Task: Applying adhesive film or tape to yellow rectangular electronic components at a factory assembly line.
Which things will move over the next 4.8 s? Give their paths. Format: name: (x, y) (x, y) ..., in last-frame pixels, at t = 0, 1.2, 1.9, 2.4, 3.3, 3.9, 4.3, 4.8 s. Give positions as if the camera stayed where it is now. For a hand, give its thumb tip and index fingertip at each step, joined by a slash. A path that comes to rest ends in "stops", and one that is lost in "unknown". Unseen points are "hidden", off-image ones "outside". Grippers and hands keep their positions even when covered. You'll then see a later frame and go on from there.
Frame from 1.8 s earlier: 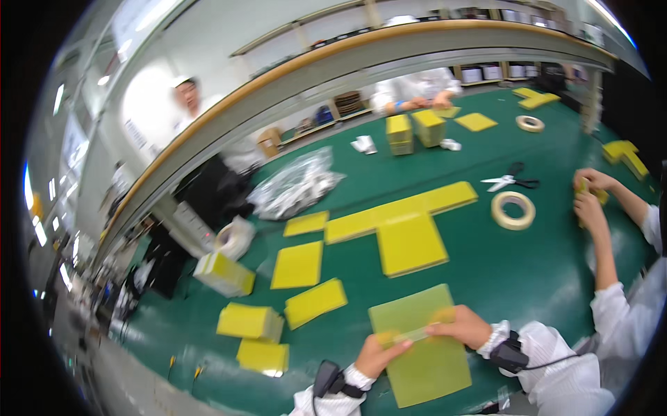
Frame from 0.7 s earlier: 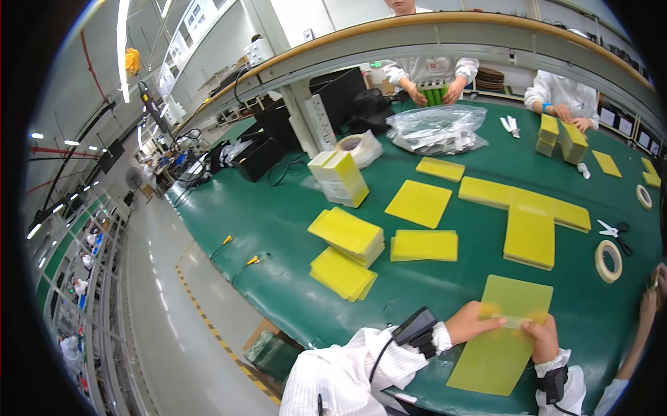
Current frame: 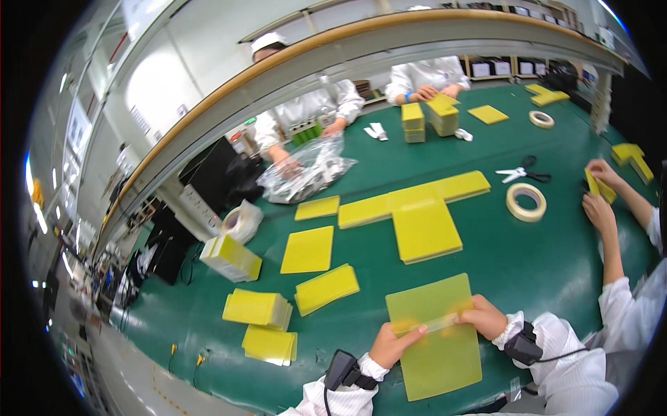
left hand: (424, 328)/(426, 329) (413, 335)/(415, 330) (418, 334)/(418, 332) (422, 338)/(423, 332) (415, 335)/(414, 332) (413, 339)/(413, 329) (415, 334)/(414, 331) (412, 334)/(411, 323)
right hand: (457, 316)/(444, 315) (445, 327)/(436, 325) (442, 331)/(438, 325) (456, 329)/(443, 325) (447, 328)/(437, 325) (438, 332)/(437, 328) (446, 327)/(437, 326) (440, 330)/(436, 328)

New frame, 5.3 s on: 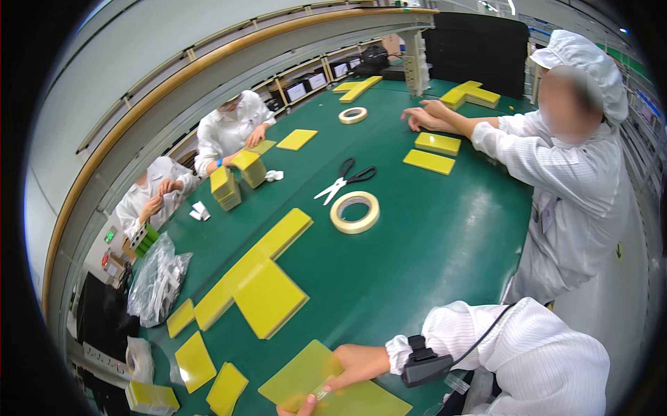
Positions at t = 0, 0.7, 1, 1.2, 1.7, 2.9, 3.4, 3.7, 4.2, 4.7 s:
left hand: (316, 398)/(315, 389) (319, 396)/(320, 392) (325, 396)/(320, 388) (325, 397)/(321, 389) (323, 393)/(327, 389) (324, 395)/(325, 389) (320, 400)/(317, 390) (315, 402)/(310, 391) (307, 401)/(301, 385) (309, 394)/(318, 389)
right hand: (326, 386)/(326, 381) (332, 386)/(331, 380) (334, 383)/(332, 377) (337, 385)/(336, 381) (342, 378)/(334, 376) (336, 384)/(333, 378) (343, 388)/(333, 385) (344, 388)/(332, 387) (326, 373)/(320, 368) (328, 373)/(323, 371)

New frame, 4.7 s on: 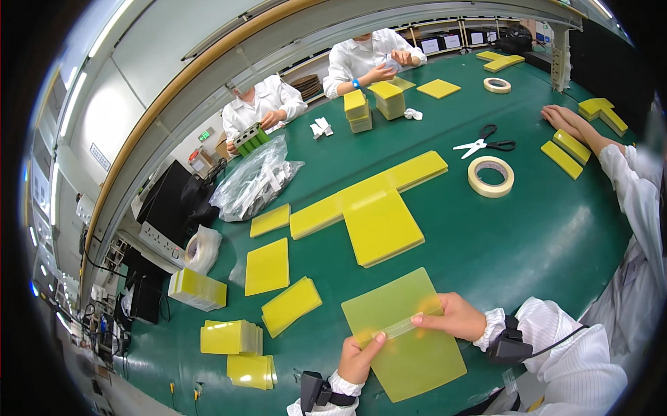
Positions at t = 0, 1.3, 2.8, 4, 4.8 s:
left hand: (380, 334)/(388, 333) (379, 338)/(383, 328) (396, 338)/(397, 333) (392, 340)/(396, 333) (388, 337)/(396, 331)

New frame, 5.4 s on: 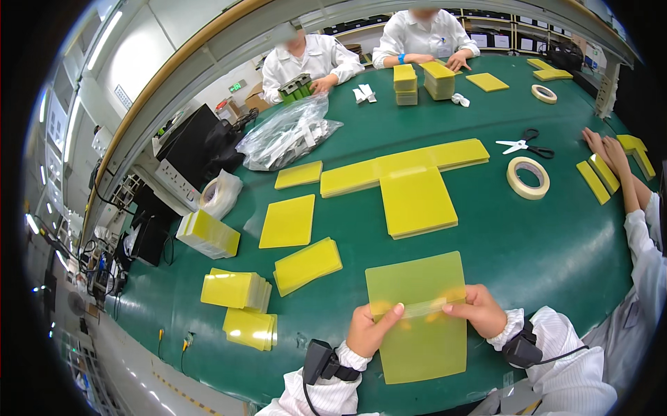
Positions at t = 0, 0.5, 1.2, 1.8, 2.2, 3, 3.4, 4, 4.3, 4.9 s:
taped translucent yellow sheet: (419, 316) (433, 314) (423, 316) (436, 317) (434, 316) (433, 316) (435, 316) stops
left hand: (399, 307)/(406, 309) (341, 302)/(388, 292) (407, 332)/(411, 294) (418, 331)/(424, 300) unknown
right hand: (443, 308)/(432, 303) (458, 272)/(443, 269) (422, 310)/(415, 279) (429, 319)/(423, 287) (430, 319)/(425, 288) (430, 318)/(424, 287) (432, 320)/(426, 287) (421, 354)/(412, 312) (425, 347)/(420, 304) (421, 360)/(421, 307)

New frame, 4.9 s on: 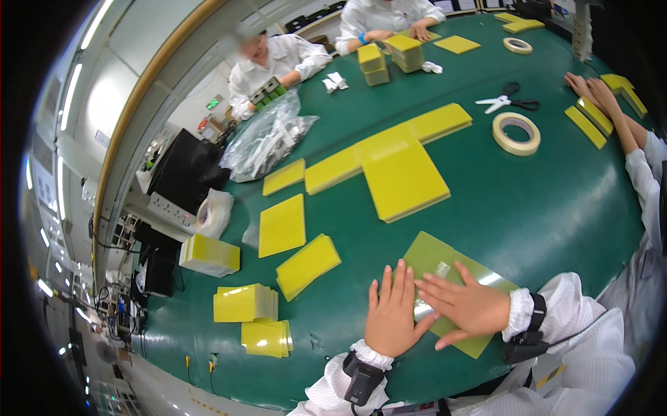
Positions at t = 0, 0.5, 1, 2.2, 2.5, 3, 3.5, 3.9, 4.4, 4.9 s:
taped translucent yellow sheet: (451, 292) (459, 271) (456, 272) (462, 269) (465, 268) (460, 271) (460, 271) (460, 270) stops
left hand: (434, 312)/(407, 269) (444, 307)/(417, 266) (448, 304)/(420, 265) (459, 296)/(427, 254) (456, 299)/(428, 259) (449, 302)/(422, 264) (457, 316)/(448, 279) (453, 315)/(448, 278) (446, 319)/(443, 282) (446, 318)/(440, 281)
right hand: (438, 342)/(430, 286) (450, 287)/(459, 235) (453, 322)/(433, 273) (458, 295)/(445, 249) (472, 264)/(460, 220) (458, 288)/(449, 245) (453, 324)/(432, 276) (450, 296)/(442, 252) (447, 304)/(438, 262) (445, 305)/(435, 261)

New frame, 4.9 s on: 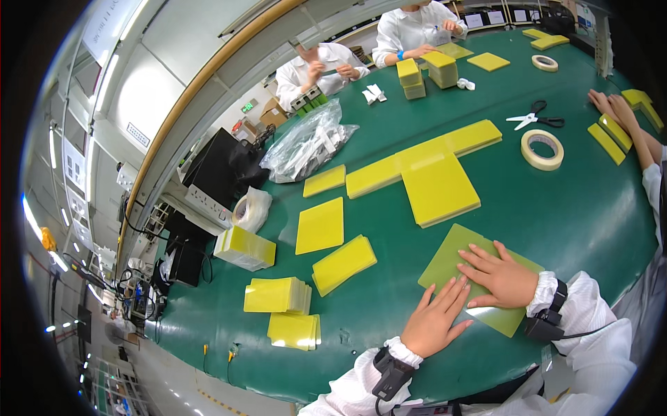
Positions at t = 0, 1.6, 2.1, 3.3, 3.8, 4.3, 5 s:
taped translucent yellow sheet: (482, 279) (480, 278) (480, 279) (480, 274) (479, 277) (470, 299) (468, 306)
right hand: (469, 308)/(463, 266) (470, 293)/(477, 253) (465, 316)/(464, 275) (482, 266)/(484, 244) (478, 270)/(477, 241) (466, 297)/(463, 262) (464, 304)/(457, 272)

